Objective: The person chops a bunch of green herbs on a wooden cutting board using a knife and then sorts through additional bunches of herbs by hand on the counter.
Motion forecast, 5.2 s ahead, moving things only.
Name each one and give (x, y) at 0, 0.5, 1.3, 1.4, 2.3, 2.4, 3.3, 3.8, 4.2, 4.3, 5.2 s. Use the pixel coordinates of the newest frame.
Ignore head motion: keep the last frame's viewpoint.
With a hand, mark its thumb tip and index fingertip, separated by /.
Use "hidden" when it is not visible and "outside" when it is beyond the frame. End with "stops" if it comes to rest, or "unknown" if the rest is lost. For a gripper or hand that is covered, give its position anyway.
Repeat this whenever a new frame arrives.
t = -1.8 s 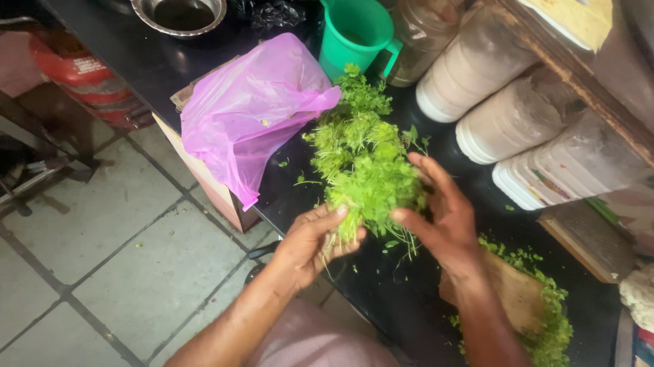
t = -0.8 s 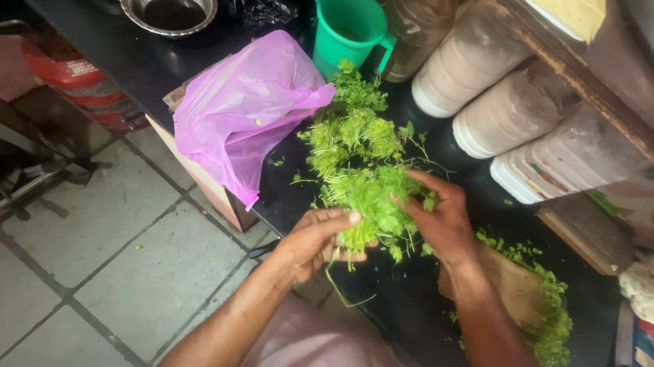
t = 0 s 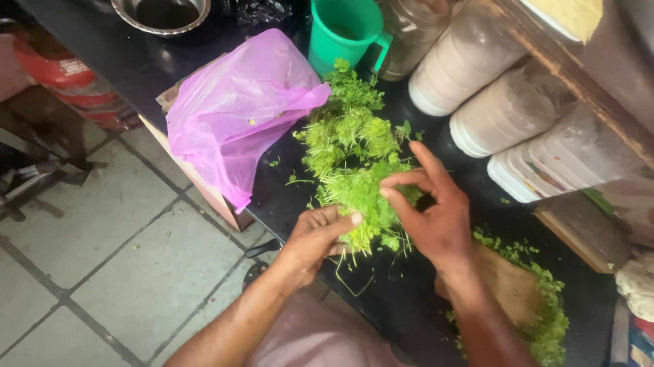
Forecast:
bunch of green coriander: (374, 204) (372, 202) (365, 187) (366, 187) (371, 186) (372, 186) (368, 185) (371, 185) (372, 185) (372, 185) (355, 163)
left hand: (358, 216)/(362, 218) (355, 215)/(360, 214) (361, 214)/(355, 198) (362, 216)/(356, 198) (358, 199)/(361, 196) (359, 199)/(360, 195) (361, 200)/(358, 190) (364, 200)/(353, 183) (366, 202)/(352, 182) (366, 203)/(353, 182) (360, 190)/(347, 176)
right hand: (387, 191)/(415, 143) (399, 186)/(435, 138) (378, 198)/(401, 153) (375, 199)/(398, 153) (382, 201)/(408, 154) (380, 200)/(407, 153) (400, 192)/(441, 150) (421, 184)/(467, 147) (432, 180)/(481, 145) (435, 179)/(486, 145) (386, 204)/(403, 173)

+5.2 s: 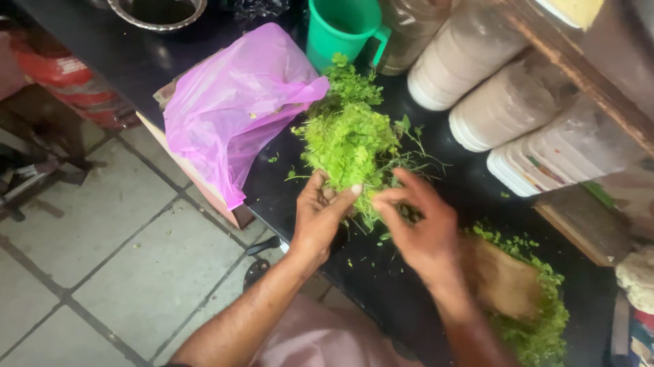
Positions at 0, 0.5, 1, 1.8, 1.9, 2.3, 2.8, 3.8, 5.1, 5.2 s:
bunch of green coriander: (352, 161) (356, 162) (354, 163) (337, 152) (330, 148) (334, 147) (345, 153) (334, 148) (344, 139) (352, 142)
left hand: (356, 188)/(343, 174) (361, 201)/(348, 172) (357, 199)/(346, 177) (343, 183)/(330, 164) (335, 176)/(322, 158) (338, 176)/(328, 162) (356, 185)/(337, 168) (344, 184)/(329, 160) (337, 183)/(331, 148) (343, 186)/(340, 154)
right hand: (382, 202)/(399, 170) (374, 197)/(391, 156) (381, 211)/(410, 155) (411, 217)/(446, 174) (416, 219)/(447, 176) (399, 210)/(419, 181) (379, 201)/(415, 159) (415, 204)/(453, 160) (403, 197)/(423, 159) (388, 200)/(400, 162)

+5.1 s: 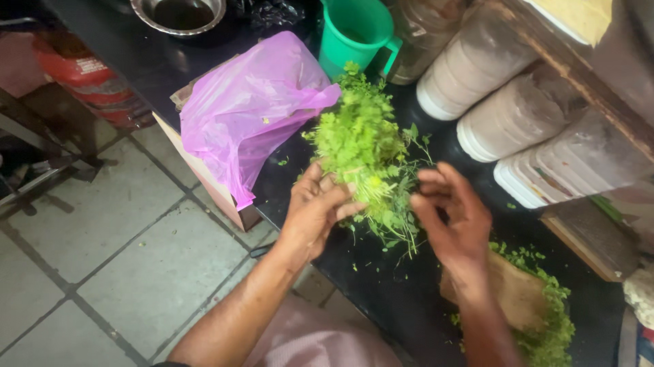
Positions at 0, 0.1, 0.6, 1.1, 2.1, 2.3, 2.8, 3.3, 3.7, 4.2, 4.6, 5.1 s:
bunch of green coriander: (357, 145) (364, 148) (374, 158) (371, 161) (359, 153) (350, 151) (374, 158) (398, 176) (402, 179) (393, 198) (397, 203) (396, 210)
left hand: (349, 187)/(343, 154) (354, 191)/(352, 160) (361, 197)/(355, 167) (364, 200)/(349, 167) (354, 192)/(343, 161) (345, 188)/(337, 160) (356, 200)/(341, 173) (363, 211)/(357, 187) (355, 200)/(373, 192) (380, 222)/(381, 202) (384, 234)/(387, 208) (381, 236)/(379, 224)
right hand: (414, 204)/(435, 167) (399, 206)/(412, 169) (405, 204)/(422, 168) (399, 199)/(419, 168) (396, 209)/(411, 177) (407, 222)/(414, 195) (409, 259)/(414, 227) (433, 212)/(476, 160) (413, 205)/(428, 155) (402, 199)/(404, 185) (402, 203)/(402, 184) (405, 207)/(405, 189)

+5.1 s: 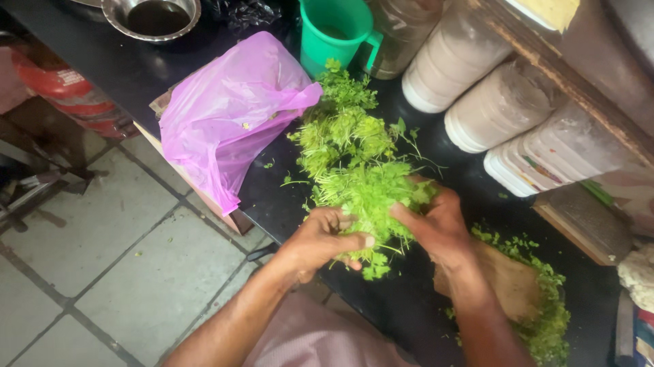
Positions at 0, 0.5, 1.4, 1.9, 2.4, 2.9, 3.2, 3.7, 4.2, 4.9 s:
bunch of green coriander: (383, 209) (380, 218) (359, 218) (371, 217) (371, 217) (373, 217) (365, 249) (389, 218) (403, 260) (401, 235)
left hand: (369, 236)/(368, 224) (367, 240)/(374, 233) (351, 240)/(380, 229) (365, 233)/(387, 230) (366, 237)/(388, 233) (366, 238)/(383, 235) (358, 241)/(369, 215) (356, 228)/(358, 197) (380, 245)/(403, 218) (380, 233)/(380, 202)
right hand: (393, 206)/(392, 188) (397, 199)/(396, 184) (395, 254)/(397, 248) (390, 212)/(396, 198) (395, 206)/(398, 204) (399, 207)/(401, 202) (410, 246)/(406, 228) (459, 234)/(476, 202) (401, 252)/(391, 179) (410, 242)/(431, 202)

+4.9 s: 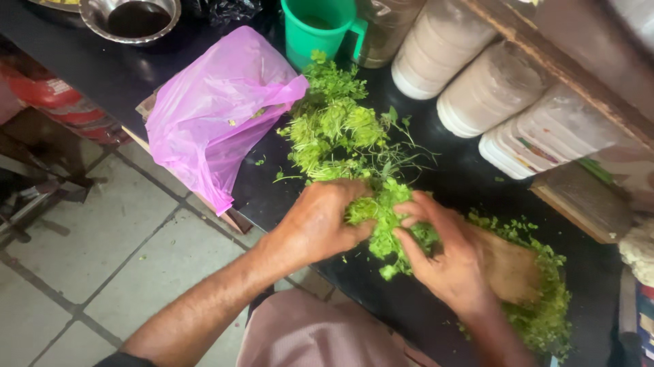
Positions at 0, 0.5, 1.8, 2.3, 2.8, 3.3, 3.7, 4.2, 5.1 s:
bunch of green coriander: (390, 224) (391, 232) (321, 182) (327, 187) (349, 196) (349, 187) (340, 188) (345, 190) (335, 185)
left hand: (369, 223)/(367, 192) (364, 232)/(369, 201) (306, 188)/(305, 160) (310, 190)/(319, 168) (330, 184)/(332, 180) (327, 180)/(327, 176) (321, 179)/(322, 180) (315, 178)/(317, 181) (315, 179)/(317, 182)
right hand: (400, 231)/(418, 189) (401, 233)/(415, 191) (346, 182)/(356, 143) (333, 188)/(353, 137) (356, 196)/(369, 145) (361, 175)/(370, 128) (351, 169)/(356, 121) (362, 160)/(379, 115) (345, 170)/(347, 123)

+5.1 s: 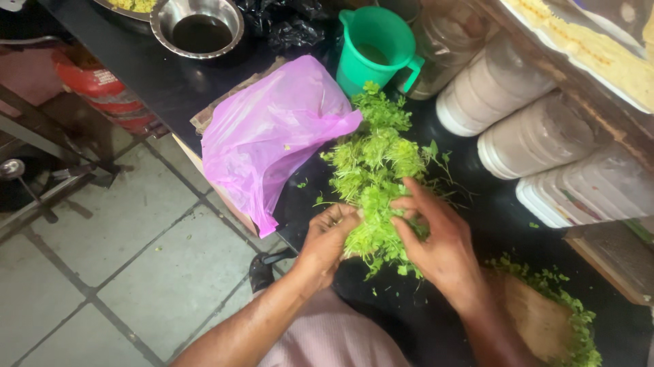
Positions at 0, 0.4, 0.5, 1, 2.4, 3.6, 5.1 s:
bunch of green coriander: (382, 228) (385, 229) (384, 228) (389, 224) (380, 211) (384, 210) (377, 185)
left hand: (357, 216)/(359, 218) (361, 215)/(360, 218) (361, 215)/(360, 217) (352, 213)/(353, 217) (366, 211)/(355, 223) (373, 242)/(362, 216) (358, 228)/(352, 207)
right hand: (398, 219)/(410, 174) (401, 211)/(412, 172) (403, 210)/(416, 171) (427, 201)/(459, 158) (392, 229)/(400, 202) (384, 232)/(383, 212) (379, 229)/(399, 185)

